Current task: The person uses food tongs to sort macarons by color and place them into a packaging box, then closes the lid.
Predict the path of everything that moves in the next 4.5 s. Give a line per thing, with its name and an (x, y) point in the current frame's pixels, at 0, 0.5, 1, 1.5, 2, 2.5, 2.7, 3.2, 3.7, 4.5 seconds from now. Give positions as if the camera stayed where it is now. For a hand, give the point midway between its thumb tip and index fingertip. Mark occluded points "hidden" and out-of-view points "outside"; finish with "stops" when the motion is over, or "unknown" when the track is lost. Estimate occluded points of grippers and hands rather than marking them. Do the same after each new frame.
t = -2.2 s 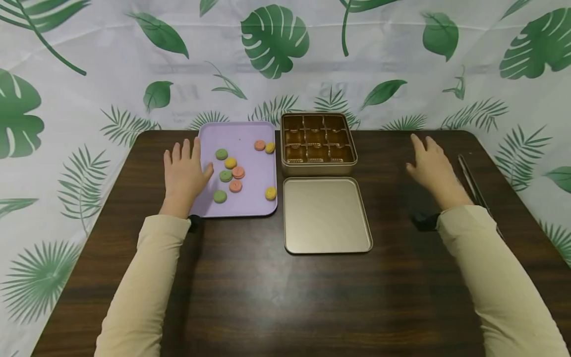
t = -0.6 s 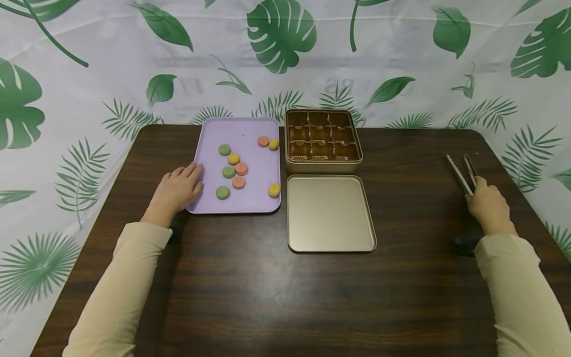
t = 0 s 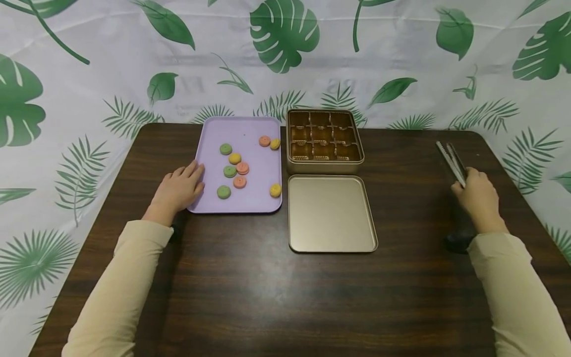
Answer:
metal food tongs: (458, 172) (434, 152) (385, 148) (344, 161) (326, 185) (318, 189) (317, 188) (318, 187) (327, 145) (334, 128)
yellow macaron: (276, 189) (276, 189) (276, 189) (276, 189) (276, 189) (276, 189) (275, 190) (273, 190) (283, 141) (302, 120)
right hand: (465, 176) (437, 152) (390, 149) (351, 166) (331, 189) (324, 194) (323, 194) (322, 194) (333, 158) (341, 135)

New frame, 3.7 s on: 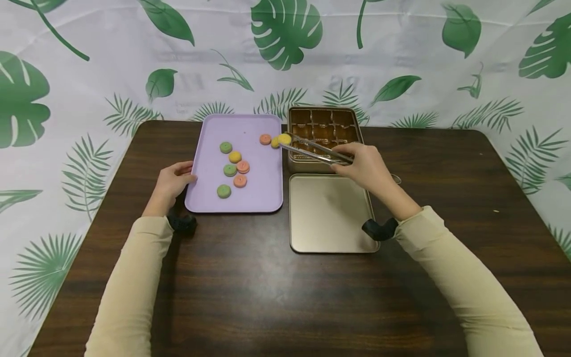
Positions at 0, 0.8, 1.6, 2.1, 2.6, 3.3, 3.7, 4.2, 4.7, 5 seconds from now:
metal food tongs: (330, 156) (339, 134) (337, 133) (322, 137) (312, 143) (300, 144) (293, 144) (288, 146) (290, 149) (296, 144)
yellow macaron: (285, 140) (304, 119) hidden hidden (300, 124) stops
yellow macaron: (275, 143) (275, 143) (275, 143) (275, 143) (271, 144) (267, 145) (265, 146) (264, 147) (258, 150) (258, 138)
left hand: (198, 169) (197, 170) (197, 171) (196, 171) (192, 173) stops
right hand: (335, 158) (343, 134) (340, 134) (326, 138) (316, 144) (304, 145) (301, 144) (297, 149) (292, 150) (298, 145)

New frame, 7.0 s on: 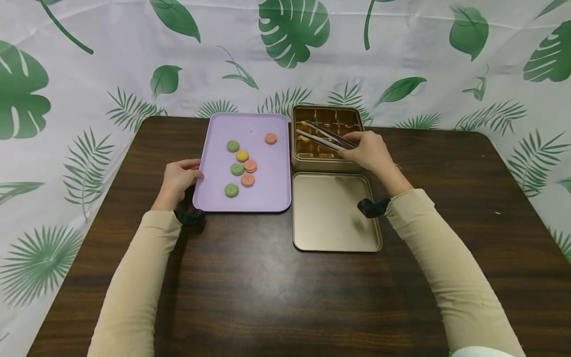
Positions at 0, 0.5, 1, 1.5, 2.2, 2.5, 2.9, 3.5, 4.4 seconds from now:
metal food tongs: (341, 143) (315, 144) (286, 158) (280, 163) (279, 164) (284, 161) (304, 151) (343, 158) (351, 166)
yellow macaron: (242, 156) (244, 156) (244, 156) (244, 156) (243, 153) (245, 147) (260, 132) (299, 138) (307, 147)
right hand: (344, 145) (317, 146) (288, 159) (282, 163) (280, 164) (285, 160) (305, 151) (344, 158) (352, 165)

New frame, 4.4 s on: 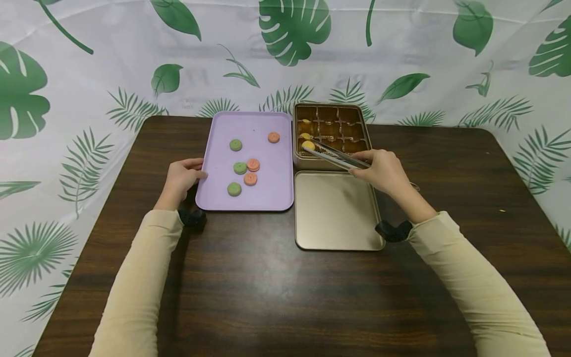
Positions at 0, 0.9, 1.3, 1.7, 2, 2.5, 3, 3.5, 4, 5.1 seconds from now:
metal food tongs: (352, 165) (340, 164) (317, 171) (303, 181) (297, 184) (294, 184) (295, 185) (305, 170) (341, 137) (365, 135)
pink macaron: (251, 178) (251, 178) (251, 178) (251, 178) (251, 178) (250, 178) (253, 178) (260, 161) (294, 118) (328, 114)
right hand: (354, 164) (341, 164) (318, 171) (305, 182) (299, 187) (297, 187) (298, 187) (308, 173) (341, 138) (365, 133)

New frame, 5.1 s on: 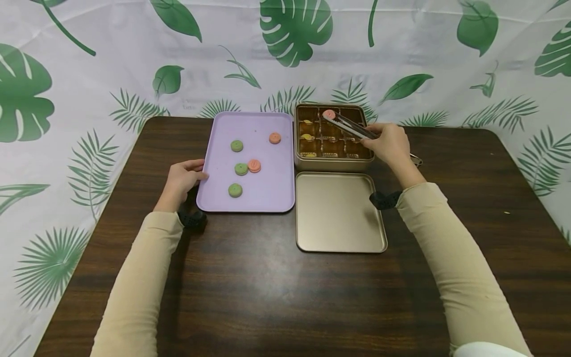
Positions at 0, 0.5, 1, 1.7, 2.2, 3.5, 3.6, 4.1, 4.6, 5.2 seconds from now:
metal food tongs: (367, 136) (366, 136) (356, 132) (311, 153) (299, 172) (298, 174) (300, 171) (335, 148) (368, 149) (373, 152)
pink macaron: (254, 166) (254, 166) (254, 166) (254, 166) (254, 166) (256, 164) (257, 160) (290, 127) (327, 127) (332, 132)
right hand: (367, 134) (367, 134) (357, 131) (313, 154) (301, 173) (301, 176) (303, 173) (336, 149) (369, 149) (375, 152)

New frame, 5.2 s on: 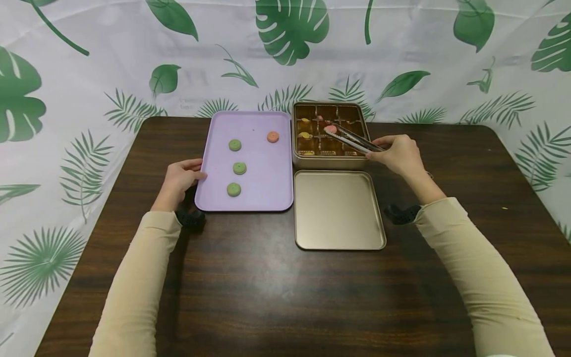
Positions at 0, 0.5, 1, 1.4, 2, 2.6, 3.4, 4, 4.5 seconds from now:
metal food tongs: (371, 150) (363, 145) (336, 141) (324, 145) (307, 146) (296, 142) (296, 143) (329, 138) (365, 150)
purple plastic tray: (247, 160) (247, 160) (247, 160) (245, 162) (237, 166) stops
pink macaron: (330, 130) (327, 141) hidden hidden hidden hidden hidden hidden hidden
pink macaron: (273, 137) (273, 137) (272, 137) (270, 138) (263, 142) (263, 142) (258, 138) (283, 120) (320, 134)
left hand: (207, 167) (207, 168) (206, 168) (204, 170) (196, 174) stops
right hand: (373, 149) (363, 145) (338, 143) (324, 145) (307, 147) (297, 144) (297, 143) (331, 140) (369, 152)

